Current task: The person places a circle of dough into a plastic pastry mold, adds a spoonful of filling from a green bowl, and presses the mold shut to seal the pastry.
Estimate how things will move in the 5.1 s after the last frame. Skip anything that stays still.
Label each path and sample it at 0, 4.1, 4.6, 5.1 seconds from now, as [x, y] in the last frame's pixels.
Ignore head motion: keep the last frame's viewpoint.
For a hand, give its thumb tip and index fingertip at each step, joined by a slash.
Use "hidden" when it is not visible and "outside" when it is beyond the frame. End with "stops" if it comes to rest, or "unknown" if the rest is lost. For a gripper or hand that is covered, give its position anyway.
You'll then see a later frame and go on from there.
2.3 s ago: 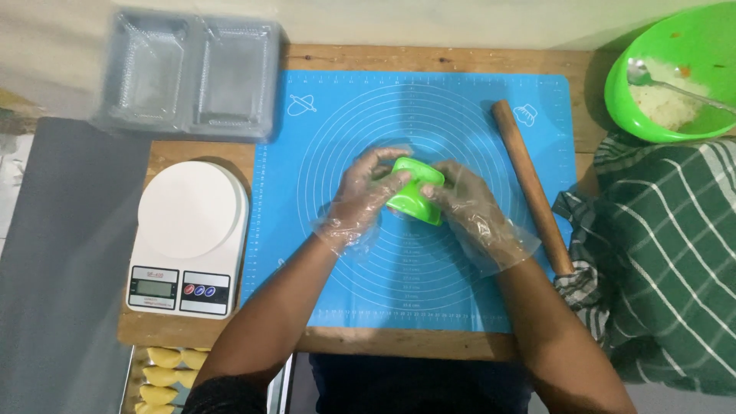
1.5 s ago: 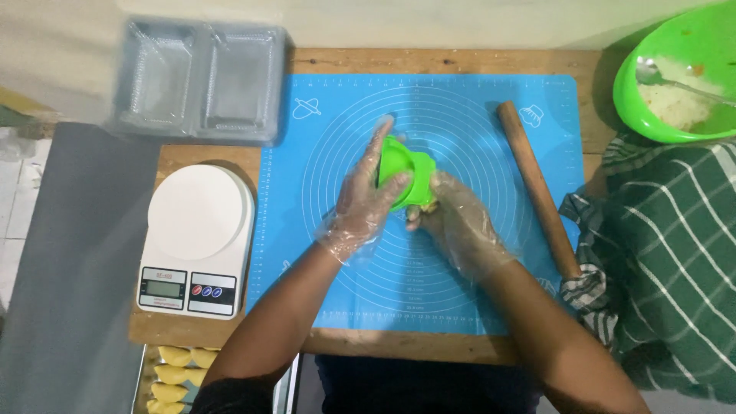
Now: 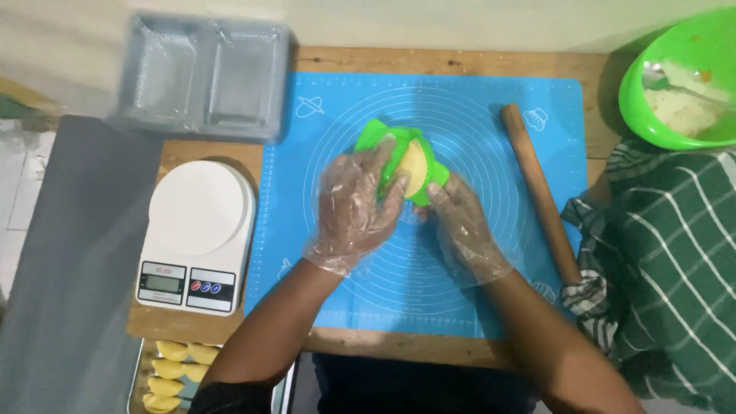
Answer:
green plastic pastry mold: [403, 161] [376, 168] [353, 180] [297, 180]
yellow half-moon pastry: [412, 167] [175, 408] [199, 389] [199, 389]
left hand: [404, 176]/[393, 144] [152, 412]/outside [145, 404]/[125, 402] [167, 379]/[152, 373]
right hand: [429, 183]/[418, 178] [408, 170]/[407, 172] [377, 198]/[390, 187] [329, 188]/[346, 212]

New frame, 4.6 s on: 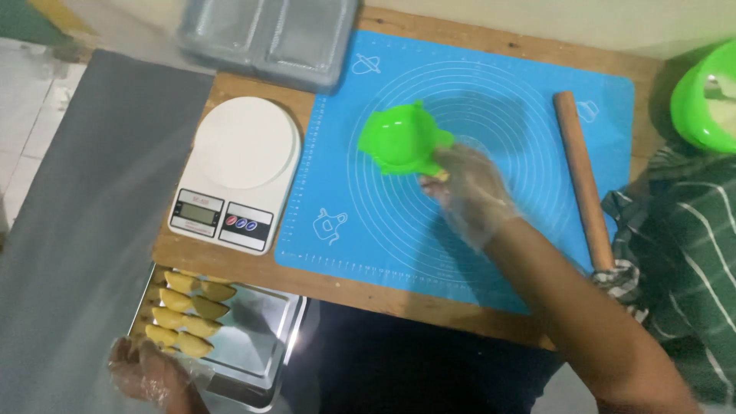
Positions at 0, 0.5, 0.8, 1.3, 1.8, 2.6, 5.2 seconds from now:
green plastic pastry mold: [404, 139] [346, 131] stops
wooden rolling pin: [584, 182] [584, 182] [584, 182] [584, 182] [584, 182] [593, 172] outside
left hand: [146, 347]/[126, 341] [182, 316]/[168, 307] [191, 272]/[188, 258] [489, 160]/[483, 111] [517, 234]/[545, 179] [583, 139]/[588, 150] [478, 278]/[495, 212]
right hand: [433, 154]/[442, 149] [383, 140]/[396, 166] [564, 140]/[576, 132] [617, 275]/[606, 267] [630, 296]/[643, 288] [647, 316]/[622, 309] [631, 306]/[622, 298]

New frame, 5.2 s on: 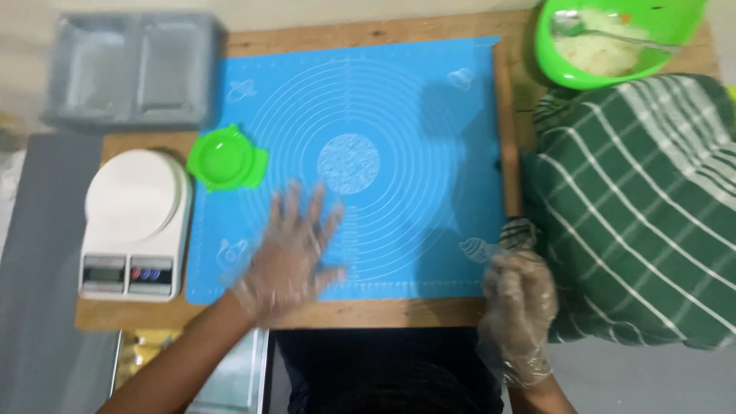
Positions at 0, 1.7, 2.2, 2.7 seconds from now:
green checked towel: [633, 207] [651, 219] [652, 219] [666, 212]
left hand: [353, 280]/[348, 213] [525, 250]/[510, 254] [539, 221]/[532, 212] [548, 252]/[567, 228]
right hand: [509, 275]/[500, 269] [495, 284]/[494, 286] [530, 282]/[505, 272] [628, 305]/[597, 281]

